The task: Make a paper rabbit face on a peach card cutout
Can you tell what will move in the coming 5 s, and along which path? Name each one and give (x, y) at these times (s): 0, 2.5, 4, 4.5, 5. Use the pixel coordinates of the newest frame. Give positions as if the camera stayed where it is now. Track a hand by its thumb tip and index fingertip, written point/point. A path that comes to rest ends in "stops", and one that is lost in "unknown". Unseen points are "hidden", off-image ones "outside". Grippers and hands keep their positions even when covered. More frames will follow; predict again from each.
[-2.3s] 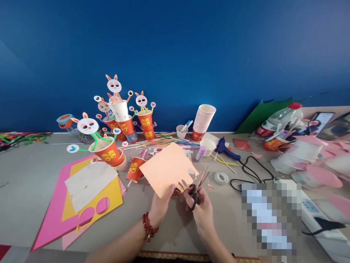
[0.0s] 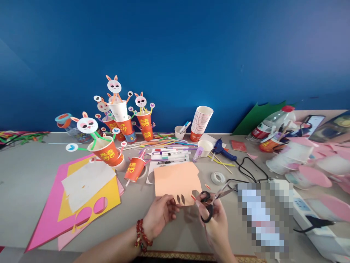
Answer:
peach card sheet: (177, 183) (159, 212) (157, 208) (156, 201) (160, 196)
black-handled scissors: (213, 199) (228, 203) (221, 201) stops
small peach ear cutout: (194, 197) (204, 198) (199, 196) stops
left hand: (176, 195)/(176, 201) (149, 221)/(144, 234) (150, 217)/(146, 229) (149, 212)/(148, 220) (156, 209)/(157, 217)
right hand: (198, 199)/(202, 197) (208, 201)/(214, 199) (204, 198)/(211, 197) stops

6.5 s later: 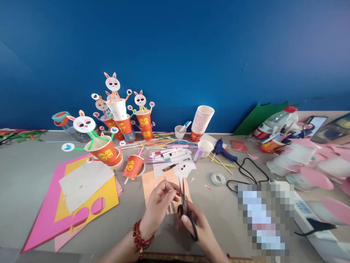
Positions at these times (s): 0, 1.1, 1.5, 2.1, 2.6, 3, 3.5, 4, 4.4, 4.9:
black-handled scissors: (184, 204) (181, 204) (180, 205) (182, 203) (182, 204) (182, 204) (182, 203) (190, 203) (194, 195) (195, 198)
small peach ear cutout: (179, 194) (176, 192) (175, 192) (178, 191) (179, 194) (179, 194) (178, 194) (180, 199) (179, 204) (179, 198)
left hand: (176, 190)/(175, 196) (175, 190)/(172, 195) (176, 190)/(172, 195) (177, 190)/(176, 195) (178, 194)/(177, 198) (179, 195)/(177, 198) (178, 195)/(177, 199) (178, 196)/(178, 200) (178, 207)/(178, 210) (180, 199)/(178, 203)
right hand: (182, 215)/(182, 218) (179, 216)/(184, 220) (178, 217)/(185, 219) (180, 213)/(178, 214) (180, 214)/(177, 215) (179, 214)/(178, 214) (179, 214)/(178, 214) (182, 207)/(187, 209) (181, 204)/(186, 199) (182, 202)/(187, 200)

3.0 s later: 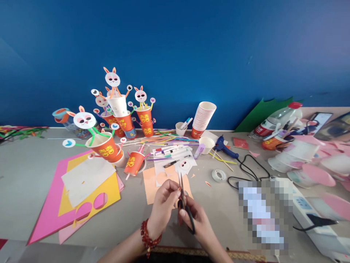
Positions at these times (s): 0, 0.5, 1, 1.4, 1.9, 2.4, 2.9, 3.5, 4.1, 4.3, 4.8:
black-handled scissors: (183, 199) (183, 199) (191, 199) (195, 191) (196, 194) (189, 199) (181, 206) (180, 206) (180, 206) (180, 206) (194, 202)
small peach ear cutout: (180, 190) (179, 190) (181, 195) (180, 200) (180, 194) (175, 193) (173, 191) (173, 192) (173, 191) (173, 191) (165, 190)
left hand: (180, 190)/(178, 194) (179, 191)/(178, 194) (179, 192)/(179, 196) (179, 202)/(179, 205) (181, 194)/(179, 198) (176, 191)/(175, 196) (175, 190)/(173, 193) (174, 192)/(173, 193) (174, 191)/(171, 192) (174, 191)/(171, 191) (164, 193)/(165, 194)
right hand: (180, 209)/(179, 210) (180, 209)/(179, 209) (183, 203)/(188, 205) (182, 199)/(187, 194) (183, 198)/(188, 196) (178, 205)/(184, 205) (180, 217)/(183, 217) (177, 216)/(186, 217) (175, 215)/(186, 215) (175, 215)/(187, 215) (188, 208)/(199, 212)

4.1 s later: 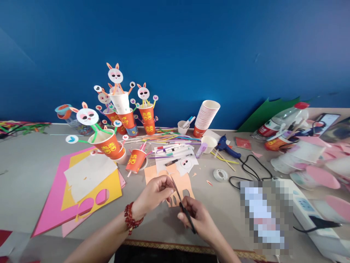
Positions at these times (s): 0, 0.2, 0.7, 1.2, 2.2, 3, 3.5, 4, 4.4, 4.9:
black-handled scissors: (182, 204) (182, 204) (195, 200) (209, 204) (194, 195) stops
small peach ear cutout: (174, 189) (174, 189) (167, 188) (168, 186) (170, 182) (186, 176) hidden hidden hidden hidden
red paper cup with pink straws: (136, 161) (136, 161) (136, 161) (136, 161) (136, 161) (135, 157) (135, 158) (156, 176) (154, 181) (153, 181)
left hand: (176, 189)/(173, 190) (175, 189)/(173, 189) (165, 191)/(167, 192) (158, 190)/(164, 189) (173, 185)/(170, 185) (145, 168)/(145, 158) (140, 163)/(143, 151) (156, 189)/(162, 175) (157, 192)/(160, 177) (153, 186)/(150, 170)
right hand: (177, 213)/(187, 213) (176, 213)/(188, 213) (190, 206)/(200, 210) (206, 210)/(218, 216) (200, 205)/(200, 203) (189, 180)/(189, 185) (205, 180)/(206, 184) (202, 175)/(202, 175) (188, 167)/(190, 163) (191, 168)/(189, 163)

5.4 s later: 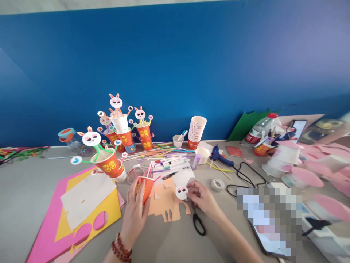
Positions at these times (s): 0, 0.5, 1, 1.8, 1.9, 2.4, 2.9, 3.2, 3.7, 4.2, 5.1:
round white paper rabbit face: (182, 192) (175, 203) (177, 205) (174, 204) (173, 201) (173, 201) (173, 201) (173, 201) (173, 201) (173, 201) (171, 197)
black pen with clear barrel: (176, 173) (176, 173) (176, 173) (176, 173) (176, 173) (175, 174) (176, 176) (180, 189) (185, 193) (236, 188) (189, 197)
black pen cap: hidden hidden hidden hidden hidden hidden hidden hidden hidden (159, 220) (167, 221)
left hand: (146, 196)/(145, 180) (152, 194)/(150, 178) (180, 213)/(179, 200) (176, 209)/(175, 201) (176, 207)/(176, 199) (176, 206)/(175, 197) (173, 205)/(172, 197) (173, 204)/(171, 195) (171, 200)/(170, 202) (164, 222)/(156, 231) (168, 220)/(174, 206)
right hand: (186, 192)/(187, 189) (182, 202)/(180, 199) (183, 189)/(182, 191) (190, 201)/(184, 199) (186, 193)/(182, 190) (178, 176)/(175, 174) (179, 178)/(176, 176) (182, 188)/(177, 186) (185, 197)/(181, 196) (219, 180)/(221, 188) (179, 198)/(181, 202)

